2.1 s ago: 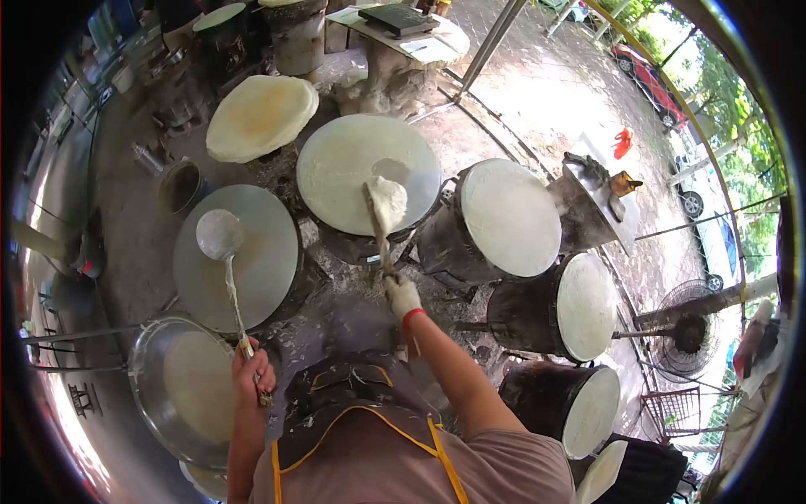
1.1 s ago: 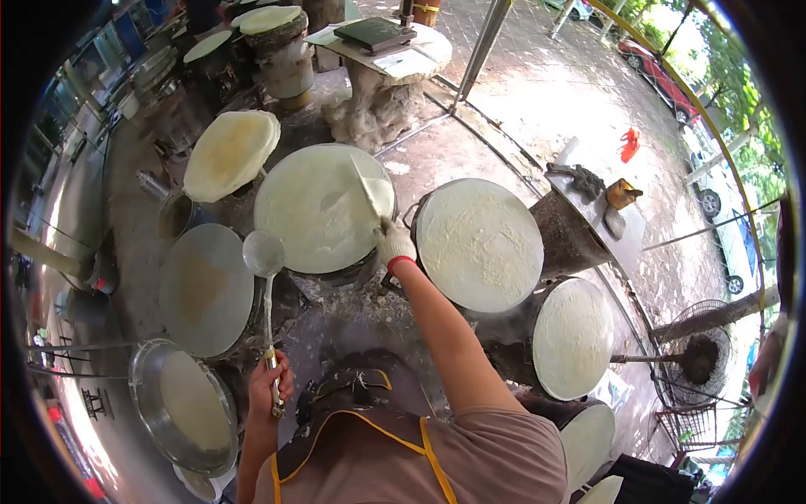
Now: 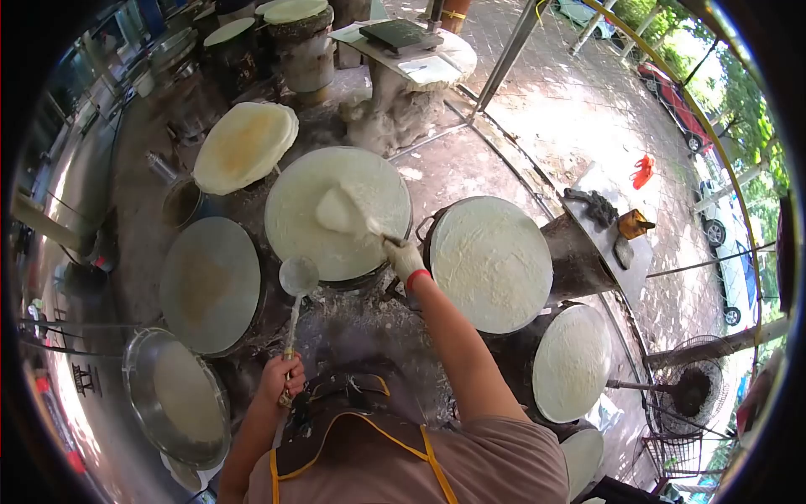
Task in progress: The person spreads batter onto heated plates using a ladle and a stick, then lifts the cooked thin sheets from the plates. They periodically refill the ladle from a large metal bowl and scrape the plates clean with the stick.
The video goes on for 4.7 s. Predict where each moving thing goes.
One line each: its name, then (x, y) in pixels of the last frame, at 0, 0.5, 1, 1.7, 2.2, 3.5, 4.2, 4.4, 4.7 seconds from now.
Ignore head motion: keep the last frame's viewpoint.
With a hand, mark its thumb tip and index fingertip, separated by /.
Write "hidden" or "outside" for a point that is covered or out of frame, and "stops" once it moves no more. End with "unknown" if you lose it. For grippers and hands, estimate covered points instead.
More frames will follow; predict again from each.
long-handled metal ladle: (295, 315) (306, 272) (270, 294) (203, 274) (174, 267) (139, 327) (140, 391) (148, 406) (159, 410)
flat wooden spreading stick: (382, 234) (352, 281) (338, 285) (249, 291) (221, 287) (195, 290) (194, 285) (208, 287) (209, 295)
left hand: (294, 358)/(296, 357) (320, 313)/(316, 312) (273, 334)/(275, 329) (210, 309)/(205, 302) (174, 310)/(170, 298) (150, 376)/(142, 360) (168, 408)/(166, 403) (176, 418)/(174, 414) (187, 423)/(185, 419)
right hand: (385, 240)/(382, 237) (364, 308)/(362, 302) (358, 304)/(354, 293) (255, 317)/(262, 304) (222, 300)/(230, 294) (204, 295)/(208, 292) (201, 282)/(206, 282) (213, 278)/(216, 281) (215, 281)/(220, 283)

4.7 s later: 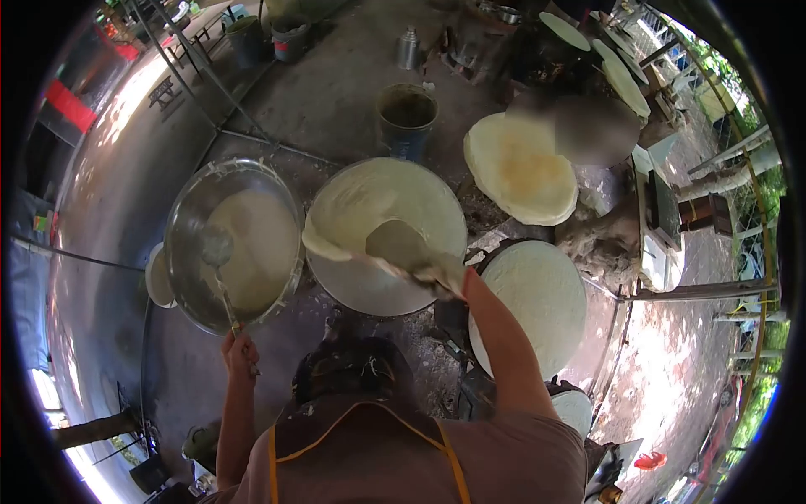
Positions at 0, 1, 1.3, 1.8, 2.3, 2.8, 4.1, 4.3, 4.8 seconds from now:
long-handled metal ladle: (223, 290) (198, 297) (170, 299) (165, 300) (189, 313) (272, 357) (303, 353) (303, 363) (330, 312)
flat wooden spreading stick: (397, 271) (373, 329) (291, 289) (321, 304) (350, 331) (401, 334) (443, 306) (422, 303) (379, 330)
left hand: (245, 335)/(244, 326) (202, 342)/(207, 332) (169, 342)/(174, 334) (162, 342)/(167, 339) (184, 356)/(189, 349) (258, 404)/(264, 397) (285, 392)/(290, 387) (291, 394)/(293, 396) (327, 350)/(322, 350)
right hand: (418, 272)/(418, 276) (366, 355)/(358, 353) (283, 300)/(283, 299) (300, 312)/(305, 309) (336, 350)/(341, 348) (397, 352)/(402, 348) (437, 319)/(443, 307) (420, 314)/(422, 303) (375, 349)/(374, 345)

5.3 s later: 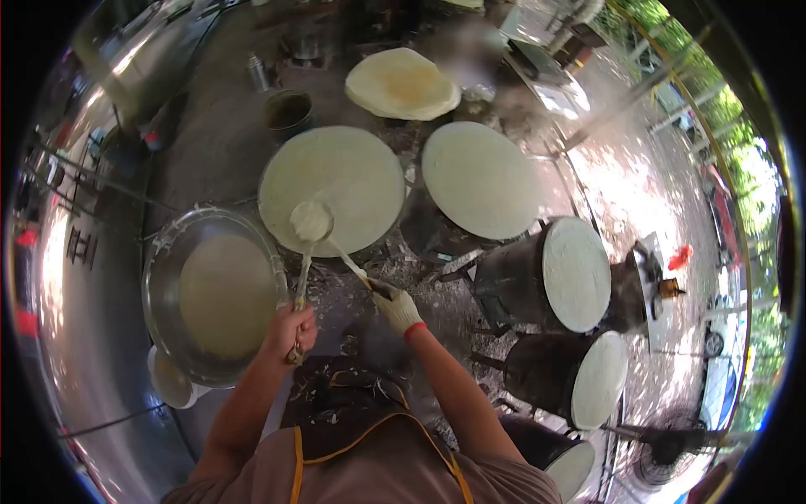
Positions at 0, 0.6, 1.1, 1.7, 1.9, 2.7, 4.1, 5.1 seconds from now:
long-handled metal ladle: (306, 265) (515, 424) (559, 478) (557, 459) (556, 462) (539, 500) (541, 493) outside
flat wooden spreading stick: (360, 275) (533, 499) outside outside outside outside outside (549, 497)
thin round cooked sheet: (570, 471) (570, 471) (567, 501) (564, 493) (558, 487) outside outside outside
left hand: (309, 310)/(310, 312) (484, 444)/(483, 444) (539, 490)/(538, 489) (539, 471)/(538, 470) (538, 474)/(537, 474) (528, 499)/(527, 500) (525, 498)/(524, 498) outside
right hand: (379, 294)/(379, 280) (529, 495)/(523, 495) outside outside outside outside outside outside

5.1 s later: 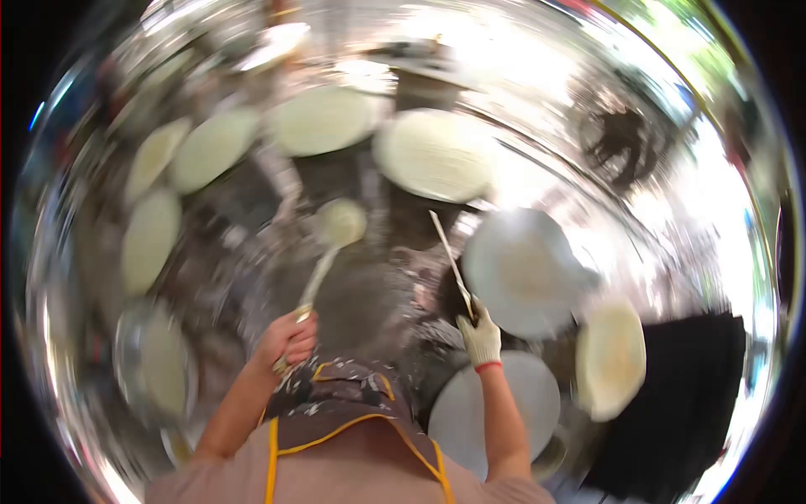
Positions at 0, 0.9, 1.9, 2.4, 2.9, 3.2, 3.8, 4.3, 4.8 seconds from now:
long-handled metal ladle: (321, 271) (169, 419) (147, 377) (59, 362) (84, 375) (86, 371) (182, 395) outside (500, 454)
flat wooden spreading stick: (458, 280) (174, 382) (154, 356) (76, 354) (100, 351) (111, 350) (269, 416) (422, 496) (467, 491)
left hand: (308, 319)/(309, 321) (180, 430)/(180, 432) (155, 383)/(155, 386) (68, 371)/(70, 376) (94, 392)/(95, 394) (100, 396)/(101, 398) (180, 409)/(173, 413) outside (465, 451)/(473, 446)
right hand: (463, 317)/(476, 297) (175, 376)/(181, 373) (155, 356)/(160, 358) (75, 354)/(78, 356) (101, 355)/(107, 353) (114, 359)/(118, 353) (285, 442)/(283, 424) outside/(423, 500) (441, 491)/(450, 491)

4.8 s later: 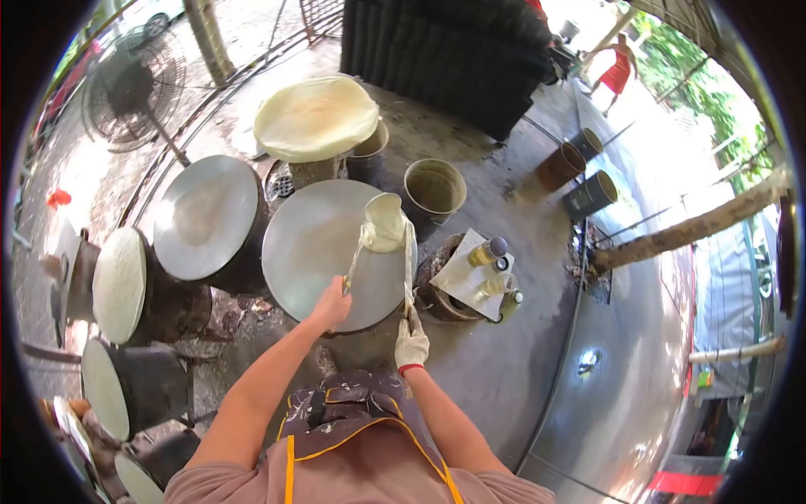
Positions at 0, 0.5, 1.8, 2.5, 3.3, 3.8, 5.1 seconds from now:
long-handled metal ladle: (358, 252) (323, 218) (259, 253) (232, 273) (287, 334) (303, 347) (189, 399)
flat wooden spreading stick: (409, 287) (364, 270) (337, 254) (342, 244) (357, 254) (375, 287) (321, 346)
left hand: (346, 293)/(342, 284) (296, 255)/(297, 246) (222, 303)/(231, 278) (251, 336)/(251, 335) (300, 398)/(292, 390) (311, 409)/(302, 398) (217, 452)/(214, 441)
right hand: (403, 318)/(409, 306) (365, 290)/(368, 282) (344, 270)/(342, 265) (356, 255)/(354, 256) (367, 261)/(365, 263) (394, 292)/(387, 291) (320, 367)/(326, 364)

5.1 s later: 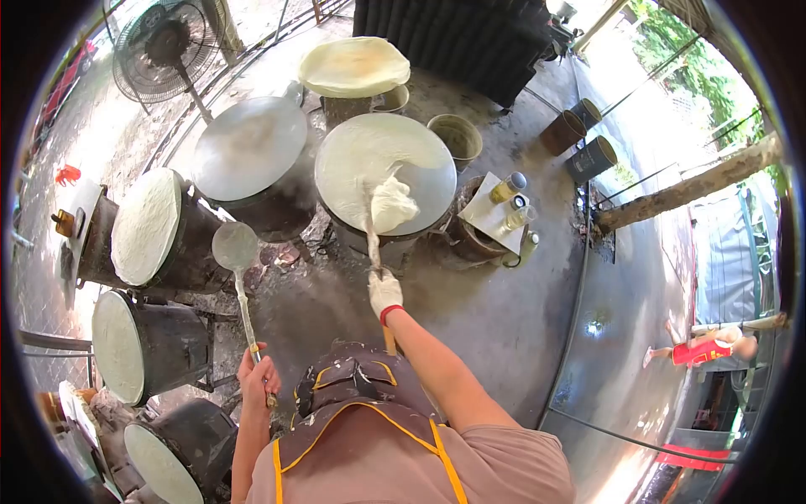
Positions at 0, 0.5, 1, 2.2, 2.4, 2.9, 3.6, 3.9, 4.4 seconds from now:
long-handled metal ladle: (241, 292) (340, 273) (400, 241) (372, 229) (383, 234) (388, 243) (407, 204) (404, 210) (234, 106)
flat wooden spreading stick: (374, 249) (436, 228) (442, 249) (446, 184) (430, 189) (442, 169) (457, 211) (436, 225) (364, 218)
left hand: (266, 358)/(262, 346) (363, 335)/(362, 323) (418, 308)/(416, 300) (380, 287)/(379, 281) (397, 289)/(396, 282) (402, 286)/(402, 283) (420, 254)/(419, 255) (409, 254)/(410, 253) (228, 145)/(232, 141)
right hand: (374, 270)/(377, 271) (442, 246)/(439, 252) (461, 265)/(455, 261) (452, 192)/(449, 190) (437, 202)/(435, 199) (448, 171)/(443, 172) (465, 223)/(457, 218) (452, 231)/(444, 229) (368, 225)/(365, 223)

